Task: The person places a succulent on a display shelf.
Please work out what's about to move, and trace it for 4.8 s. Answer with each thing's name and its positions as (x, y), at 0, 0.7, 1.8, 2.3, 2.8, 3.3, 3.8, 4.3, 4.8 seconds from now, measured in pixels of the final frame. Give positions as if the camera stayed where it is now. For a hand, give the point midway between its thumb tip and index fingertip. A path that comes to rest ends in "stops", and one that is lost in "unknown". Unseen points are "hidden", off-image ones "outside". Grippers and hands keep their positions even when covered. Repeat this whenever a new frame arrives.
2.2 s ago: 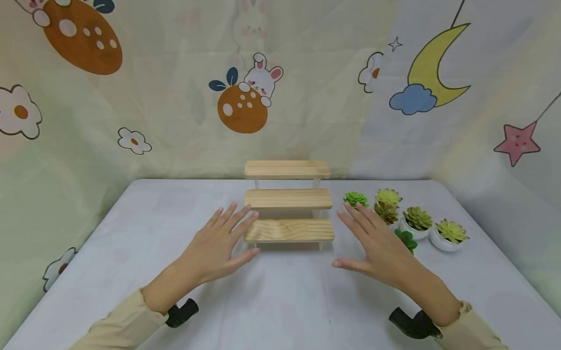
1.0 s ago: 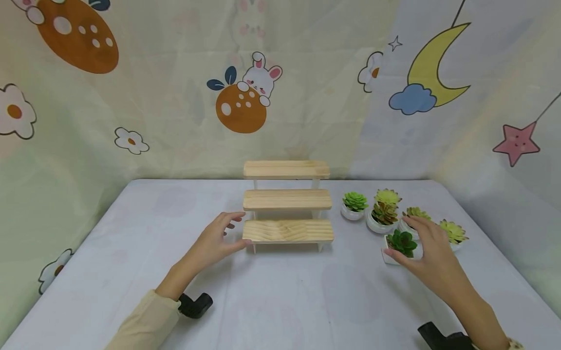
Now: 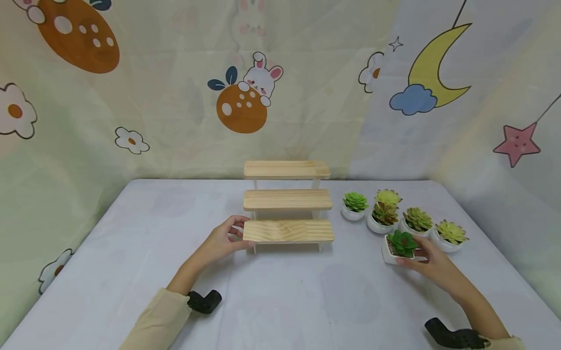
dark green succulent in square white pot: (400, 248) (398, 247) (353, 221) (323, 222) (301, 222) (287, 222) (274, 222) stops
right hand: (409, 248) (409, 249) (363, 223) (331, 223) (310, 224) (295, 222) (281, 222) (279, 222) (276, 223)

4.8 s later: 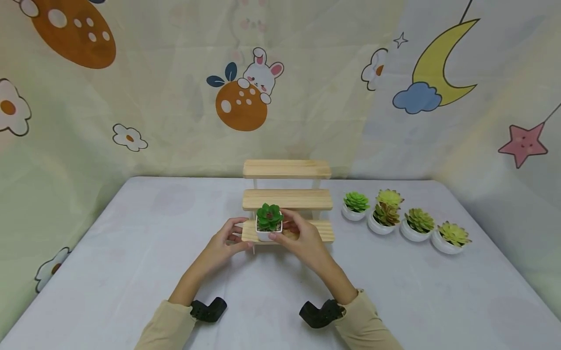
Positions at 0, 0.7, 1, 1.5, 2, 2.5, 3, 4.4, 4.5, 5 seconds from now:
right hand: (275, 223) (300, 217) (328, 206) (382, 198) (435, 205) (470, 215) (472, 230) (460, 242) (460, 242) (463, 237)

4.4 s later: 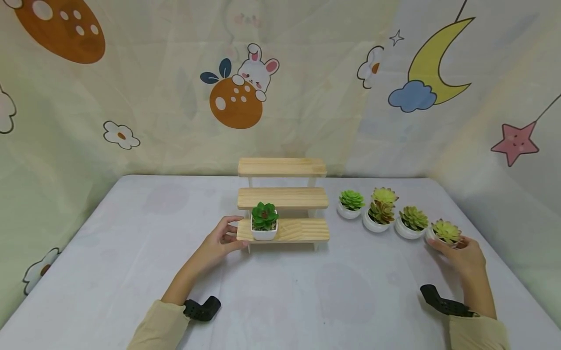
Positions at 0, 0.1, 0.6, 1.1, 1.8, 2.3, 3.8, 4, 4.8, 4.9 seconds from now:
yellow-green succulent in round white pot: (444, 234) (444, 235) (447, 230) (442, 221) (433, 206) (385, 206) (320, 222) (317, 222) (307, 223) (305, 223)

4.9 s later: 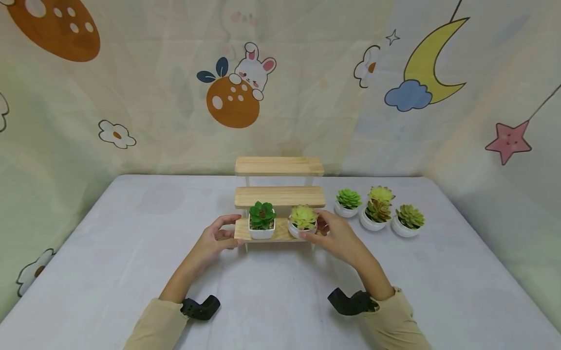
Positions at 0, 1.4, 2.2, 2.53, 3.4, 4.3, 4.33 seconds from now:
right hand: (308, 226) (309, 223) (361, 203) (397, 197) (429, 211) (418, 223) (418, 223)

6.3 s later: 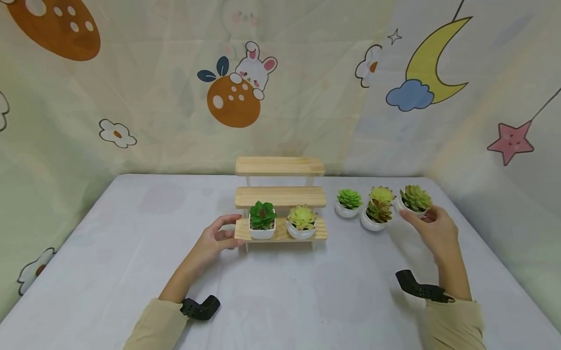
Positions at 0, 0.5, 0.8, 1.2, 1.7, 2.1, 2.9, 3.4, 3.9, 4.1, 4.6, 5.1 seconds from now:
olive green succulent in round white pot: (414, 202) (397, 192) (377, 185) (344, 182) (312, 181) (294, 183) (287, 186) (274, 185) (267, 185) stops
right hand: (419, 208) (403, 197) (382, 190) (349, 187) (317, 187) (298, 189) (294, 190) (285, 188) (280, 188) (280, 188) (286, 188) (315, 185)

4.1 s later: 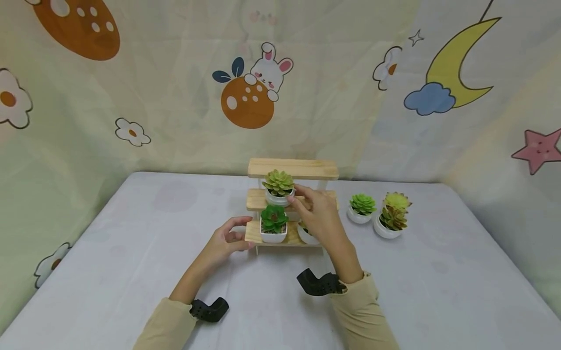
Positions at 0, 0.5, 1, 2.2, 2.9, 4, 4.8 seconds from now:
reddish succulent in round white pot: (391, 223) (391, 223) (391, 223) (391, 223) (392, 222) (394, 218) (375, 197)
right hand: (292, 191) (299, 191) (328, 189) (401, 207) (397, 226) (395, 223) (375, 202)

